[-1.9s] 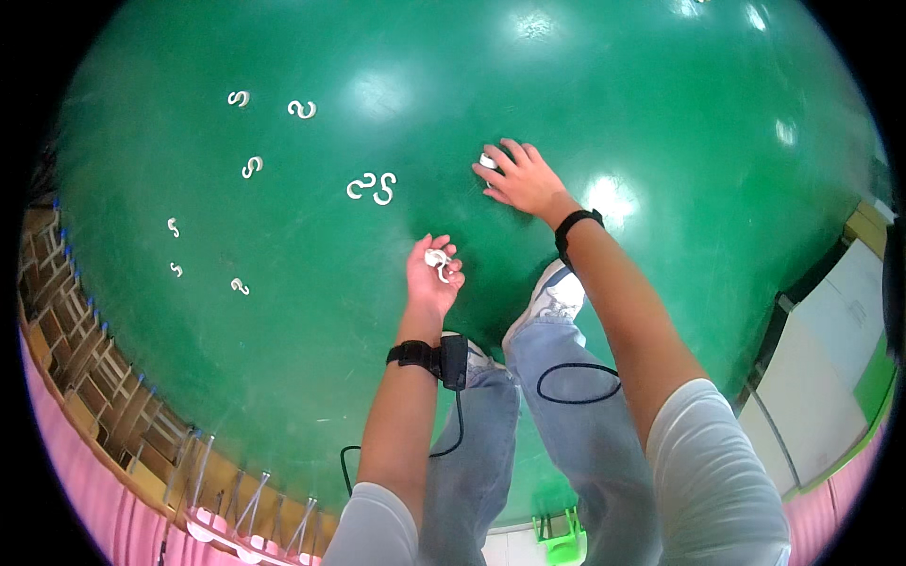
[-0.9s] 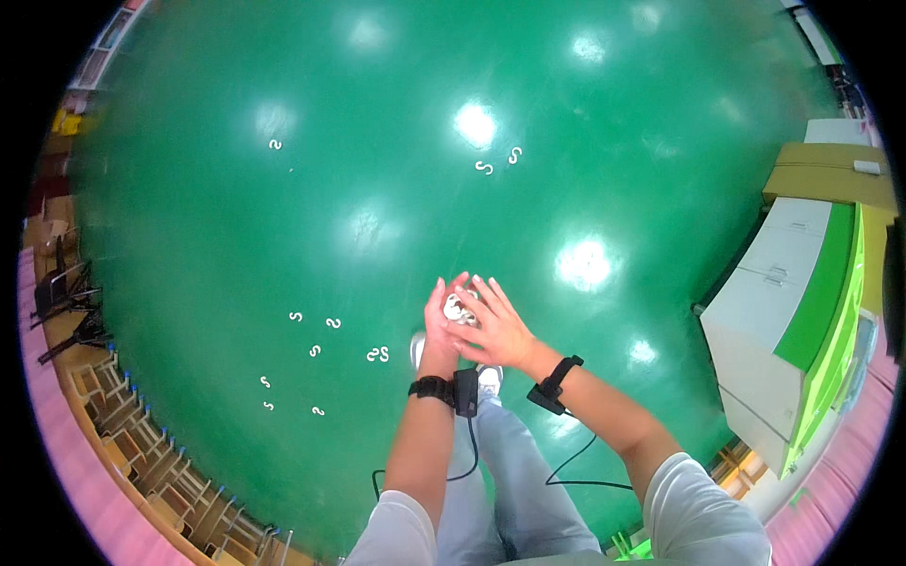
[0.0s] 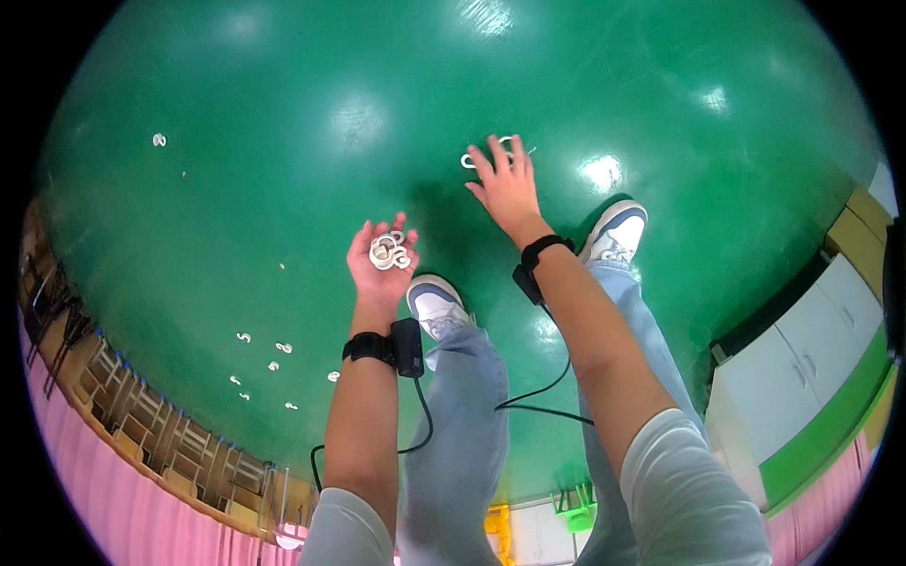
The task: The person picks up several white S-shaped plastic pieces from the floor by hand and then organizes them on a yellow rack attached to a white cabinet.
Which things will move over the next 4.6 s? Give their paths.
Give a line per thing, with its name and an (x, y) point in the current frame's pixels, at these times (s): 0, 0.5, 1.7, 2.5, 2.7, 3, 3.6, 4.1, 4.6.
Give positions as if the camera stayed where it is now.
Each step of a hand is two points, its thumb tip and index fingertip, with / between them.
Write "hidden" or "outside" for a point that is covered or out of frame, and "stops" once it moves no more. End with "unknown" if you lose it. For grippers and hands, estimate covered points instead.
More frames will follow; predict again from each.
bunch of white S-hooks: (389, 250) (421, 252) (234, 377) (104, 308) (137, 298) (182, 306) (199, 394) (272, 434) (298, 399)
white S-hook: (470, 160) (494, 159) hidden hidden hidden hidden hidden hidden hidden
white S-hook: (159, 140) (159, 140) (159, 140) (159, 140) (164, 133) (168, 166) hidden hidden hidden
left hand: (366, 223)/(380, 229) (395, 223)/(412, 232) (188, 327)/(195, 302) (108, 319)/(96, 304) (140, 314)/(128, 298) (186, 320)/(174, 304) (224, 406)/(200, 398) (293, 443)/(271, 438) (323, 407)/(301, 404)
right hand: (476, 183)/(479, 151) (503, 175)/(495, 158) (211, 438)/(170, 404) (159, 132)/(158, 112) (174, 133)/(173, 115) (176, 156)/(179, 148) (179, 408)/(174, 403) (241, 330)/(241, 337) (284, 327)/(290, 333)

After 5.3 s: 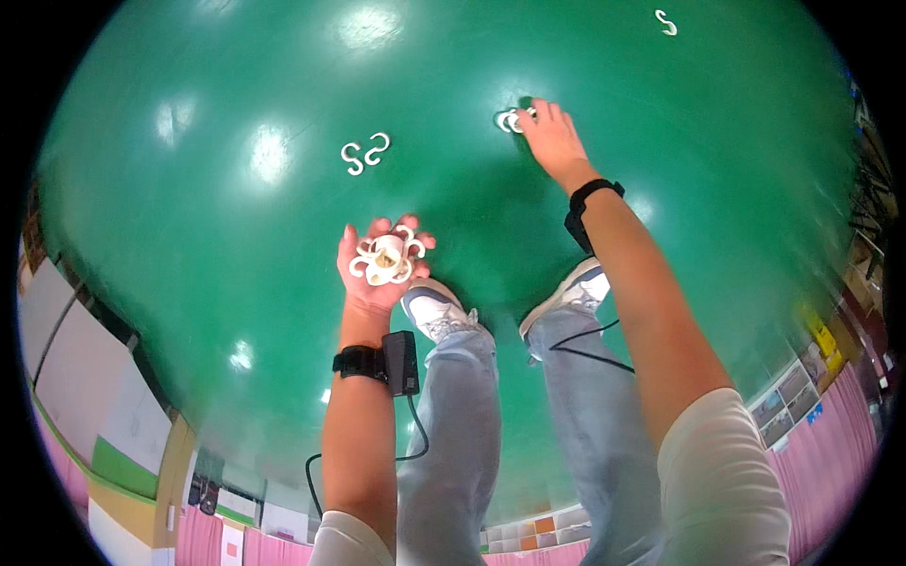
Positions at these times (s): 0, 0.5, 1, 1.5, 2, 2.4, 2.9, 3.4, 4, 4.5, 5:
bunch of white S-hooks: (386, 258) (392, 264) (391, 264) (401, 263) hidden hidden hidden hidden outside outside outside
white S-hook: (377, 149) (402, 141) (423, 124) (508, 242) hidden hidden hidden hidden hidden hidden hidden
white S-hook: (353, 158) (353, 158) (412, 133) (471, 272) hidden hidden hidden hidden hidden hidden hidden
left hand: (342, 227)/(382, 223) (345, 240)/(383, 231) (345, 244)/(379, 233) (323, 216)/(373, 174) unknown
right hand: (534, 132)/(522, 119) (420, 145)/(407, 138) (444, 125)/(429, 121) (516, 221)/(503, 180) unknown

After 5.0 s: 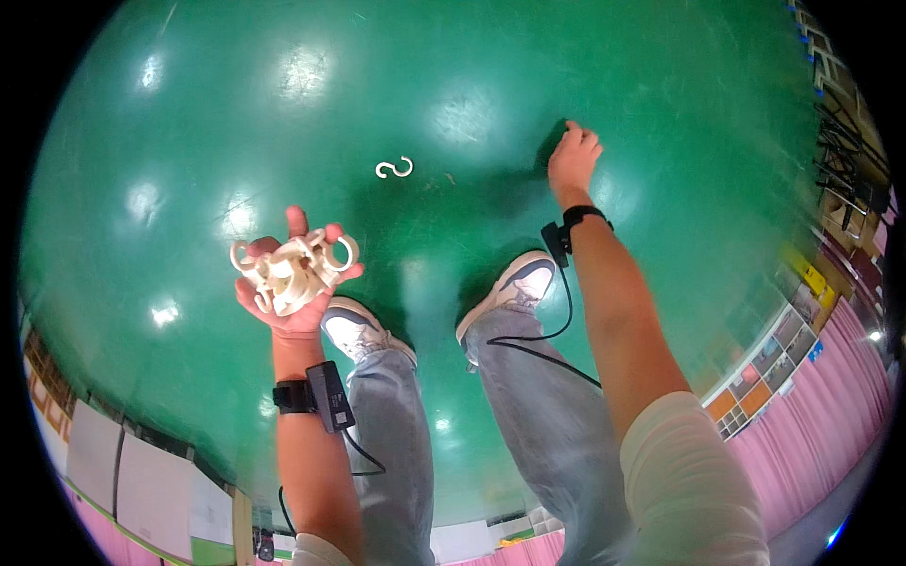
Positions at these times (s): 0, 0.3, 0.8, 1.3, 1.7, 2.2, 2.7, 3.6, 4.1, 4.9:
bunch of white S-hooks: (293, 270) (288, 274) (287, 286) (291, 291) (300, 333) hidden hidden hidden hidden hidden
white S-hook: (394, 168) (394, 166) (394, 160) (453, 187) (522, 258) hidden hidden hidden hidden hidden
left hand: (234, 293)/(243, 257) (232, 297)/(238, 257) (234, 306)/(244, 269) (230, 305)/(245, 263) (221, 338)/(236, 288) unknown
right hand: (560, 136)/(567, 121) (419, 169)/(408, 152) (402, 164)/(398, 149) (453, 178)/(457, 166) (509, 225)/(500, 208) unknown

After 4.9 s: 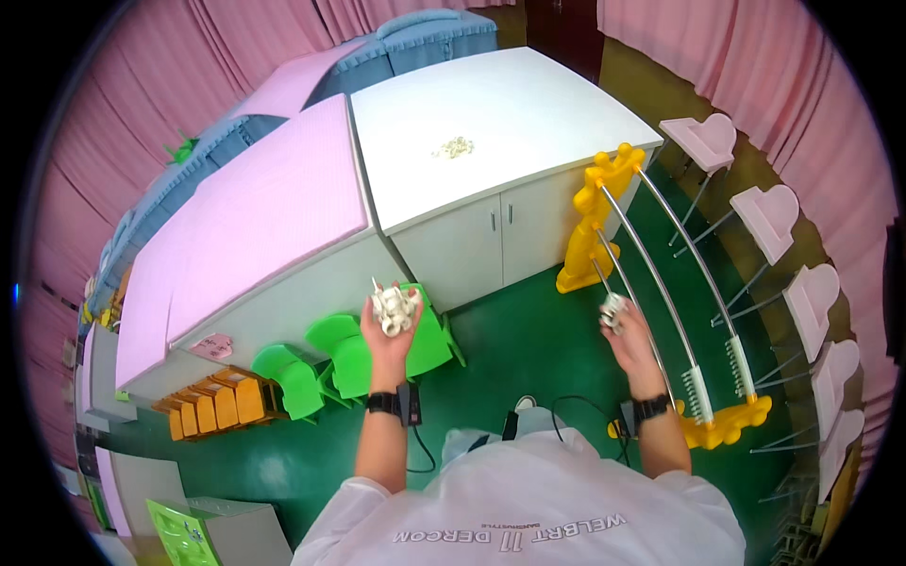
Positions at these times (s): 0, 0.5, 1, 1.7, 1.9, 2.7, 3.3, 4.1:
bunch of white S-hooks: (394, 307) (415, 188) (440, 164) hidden hidden hidden hidden hidden
white S-hook: (613, 311) (485, 174) hidden hidden hidden hidden hidden hidden
pile of white S-hooks: (454, 147) (454, 147) (454, 147) (446, 150) (443, 151) stops
left hand: (366, 299)/(379, 285) (402, 179)/(415, 177) (441, 163)/(437, 160) (423, 162)/(418, 154) (444, 168)/(439, 154) (439, 169)/(437, 156) (402, 166)/(394, 152) (429, 167)/(430, 154)
right hand: (614, 305)/(609, 296) (484, 172)/(488, 169) (455, 169)/(456, 160) (476, 153)/(477, 144) (454, 158)/(454, 146) (454, 159)/(451, 149) (461, 147)/(463, 138) (440, 133)/(441, 134)

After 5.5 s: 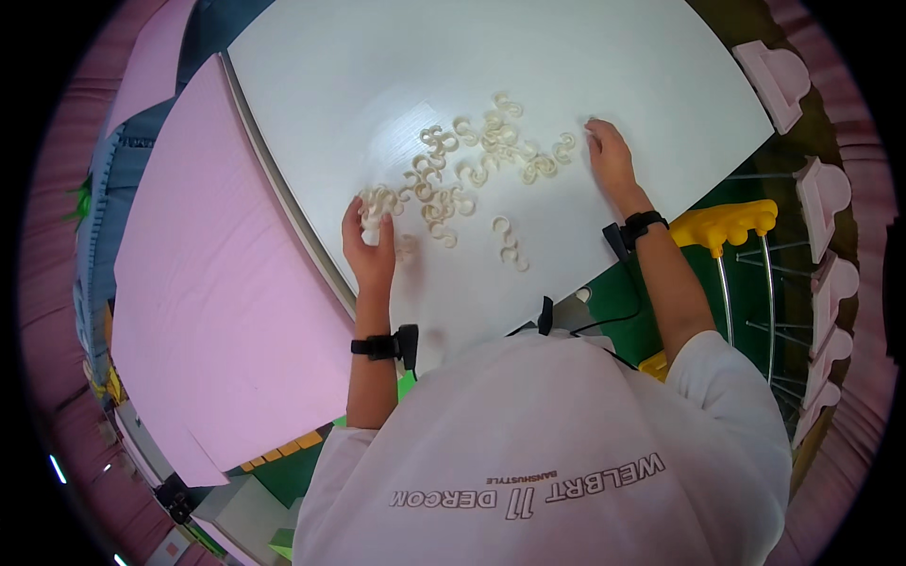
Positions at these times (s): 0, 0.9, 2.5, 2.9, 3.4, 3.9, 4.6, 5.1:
white S-hook: hidden (509, 164) (685, 323) (719, 393) (730, 432) (731, 382) (701, 255) (688, 258)
small bunch of white S-hooks: hidden (424, 258) (395, 192) (587, 221) (721, 355) (694, 326) (671, 242) (673, 247)
left hand: (387, 218)/(362, 200) (450, 274)/(437, 252) (362, 166)/(399, 180) (587, 169)/(596, 210) (737, 336)/(720, 356) (712, 297)/(700, 321) (686, 248)/(681, 218) (684, 255)/(680, 213)
right hand: (589, 136)/(587, 126) (506, 189)/(504, 173) (686, 317)/(690, 306) (717, 390)/(728, 381) (727, 434)/(736, 430) (728, 384)/(737, 374) (694, 255)/(701, 252) (681, 262)/(690, 252)

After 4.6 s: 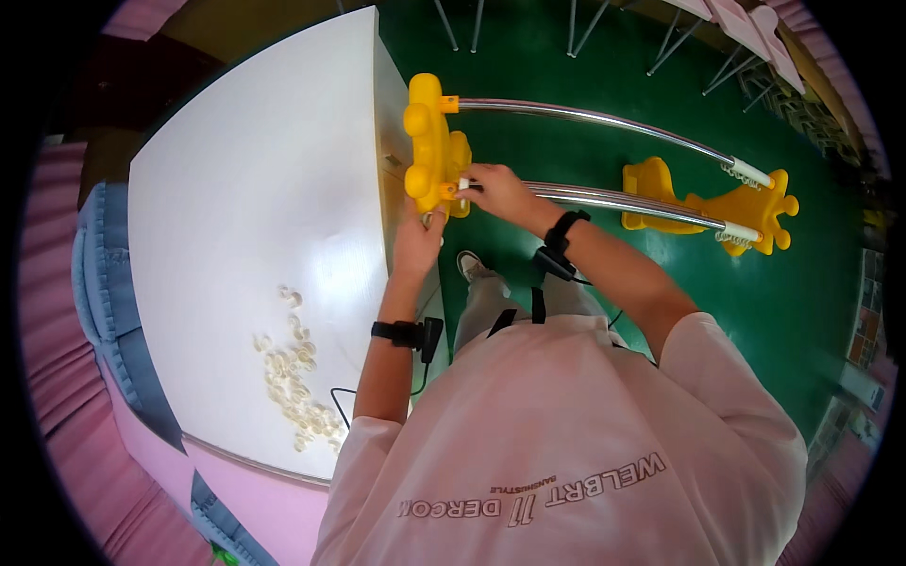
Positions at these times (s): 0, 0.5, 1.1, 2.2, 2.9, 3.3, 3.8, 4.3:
small bunch of white S-hooks: (429, 219) (434, 220) (439, 244) (476, 211) hidden hidden hidden (473, 232)
white S-hook: hidden hidden (438, 226) (485, 194) (471, 192) (477, 193) (468, 194) hidden
left hand: (440, 208)/(418, 188) (445, 216)/(411, 189) (415, 203)/(447, 207) (485, 213)/(472, 208) (479, 212)/(473, 218) (477, 211)/(471, 220) (472, 213)/(460, 225) (448, 178)/(484, 199)
right hand: (458, 198)/(465, 182) (467, 207)/(463, 190) (455, 222)/(448, 203) (477, 199)/(474, 188) (472, 199)/(470, 185) (478, 200)/(476, 181) (467, 201)/(462, 182) (475, 243)/(471, 215)

